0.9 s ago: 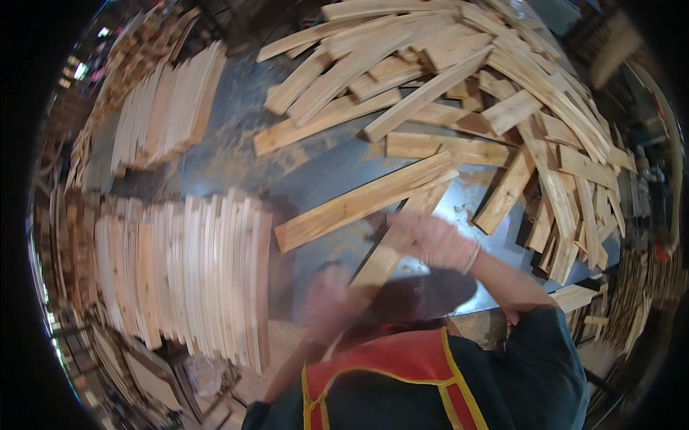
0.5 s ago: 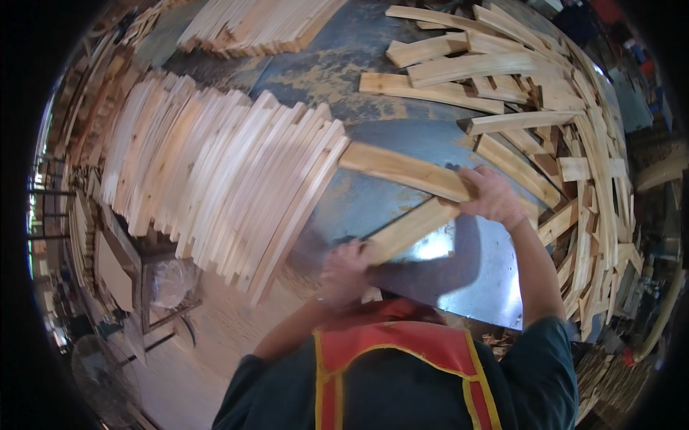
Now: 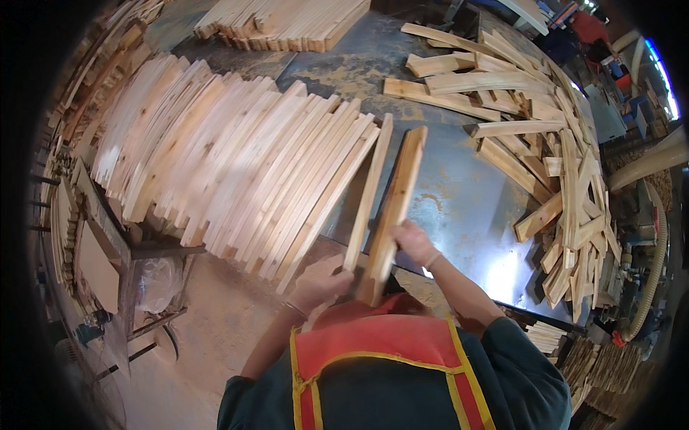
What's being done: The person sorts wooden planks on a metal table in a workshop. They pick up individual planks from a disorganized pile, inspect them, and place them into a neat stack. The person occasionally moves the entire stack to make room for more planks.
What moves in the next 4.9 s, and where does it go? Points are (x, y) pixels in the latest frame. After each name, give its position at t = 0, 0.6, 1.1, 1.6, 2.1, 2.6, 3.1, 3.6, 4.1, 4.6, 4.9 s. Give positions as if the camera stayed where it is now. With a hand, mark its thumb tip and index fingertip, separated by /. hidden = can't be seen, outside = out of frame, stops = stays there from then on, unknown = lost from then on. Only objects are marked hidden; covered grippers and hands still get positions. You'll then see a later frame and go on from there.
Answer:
knotty tan wooden plank: (394, 213) (407, 184) (399, 182) (406, 185) (409, 201) (502, 218) (552, 344) (519, 378) (528, 351) (537, 350) (537, 350)
wide plank with dark knot: hidden hidden (571, 186) (470, 196) (422, 206) (513, 225) (553, 353) (518, 384) (527, 357) (535, 356) (535, 356)
long pale wooden plank: hidden hidden hidden hidden hidden hidden (566, 217) (569, 206) (574, 204) (467, 204) (374, 197)
left hand: (348, 273)/(350, 256) (360, 275)/(341, 233) (360, 241)/(351, 226) (383, 239)/(377, 234) (399, 238)/(394, 230) (398, 248)/(394, 232) (466, 255)/(481, 226) (531, 242)/(540, 211) (539, 239)/(535, 218) (404, 255)/(402, 229) (326, 242)/(314, 215)
right hand: (392, 226)/(392, 229) (387, 229)/(380, 222) (556, 213)/(570, 203) (468, 222)/(452, 207) (398, 241)/(394, 232) (481, 260)/(480, 243) (514, 346)/(522, 351) (498, 376)/(496, 382) (515, 358)/(519, 360) (494, 319)/(501, 307) (499, 261)/(504, 244)

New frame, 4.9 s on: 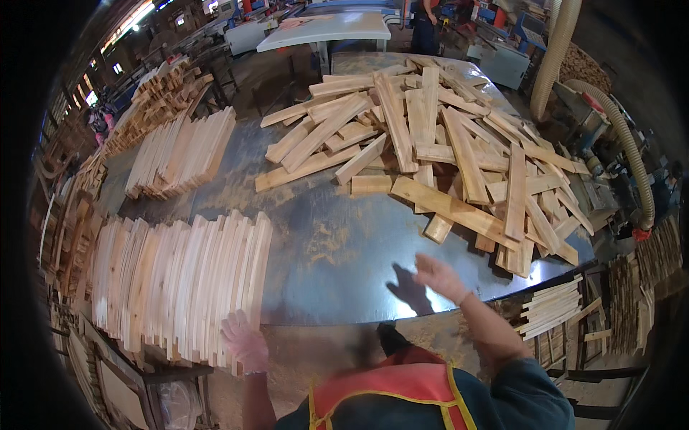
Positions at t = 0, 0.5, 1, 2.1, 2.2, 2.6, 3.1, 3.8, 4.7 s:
bundle of pale wooden planks: (231, 285) (231, 285) (231, 285) (258, 300) (259, 301) (270, 291) (233, 171) (252, 301) (240, 294)
left hand: (259, 330)/(241, 312) (311, 330)/(290, 309) (314, 330)/(293, 312) (261, 358)/(262, 354) (260, 344)/(259, 342) (264, 280)/(252, 285) (219, 245)/(181, 216) (219, 325)/(212, 306) (210, 320)/(206, 317)
right hand: (415, 275)/(419, 256) (397, 178)/(405, 173) (440, 124)/(453, 121) (286, 284)/(287, 271) (289, 279)/(292, 265) (284, 260)/(293, 253) (259, 208)/(266, 180) (288, 311)/(289, 295) (268, 273)/(290, 267)

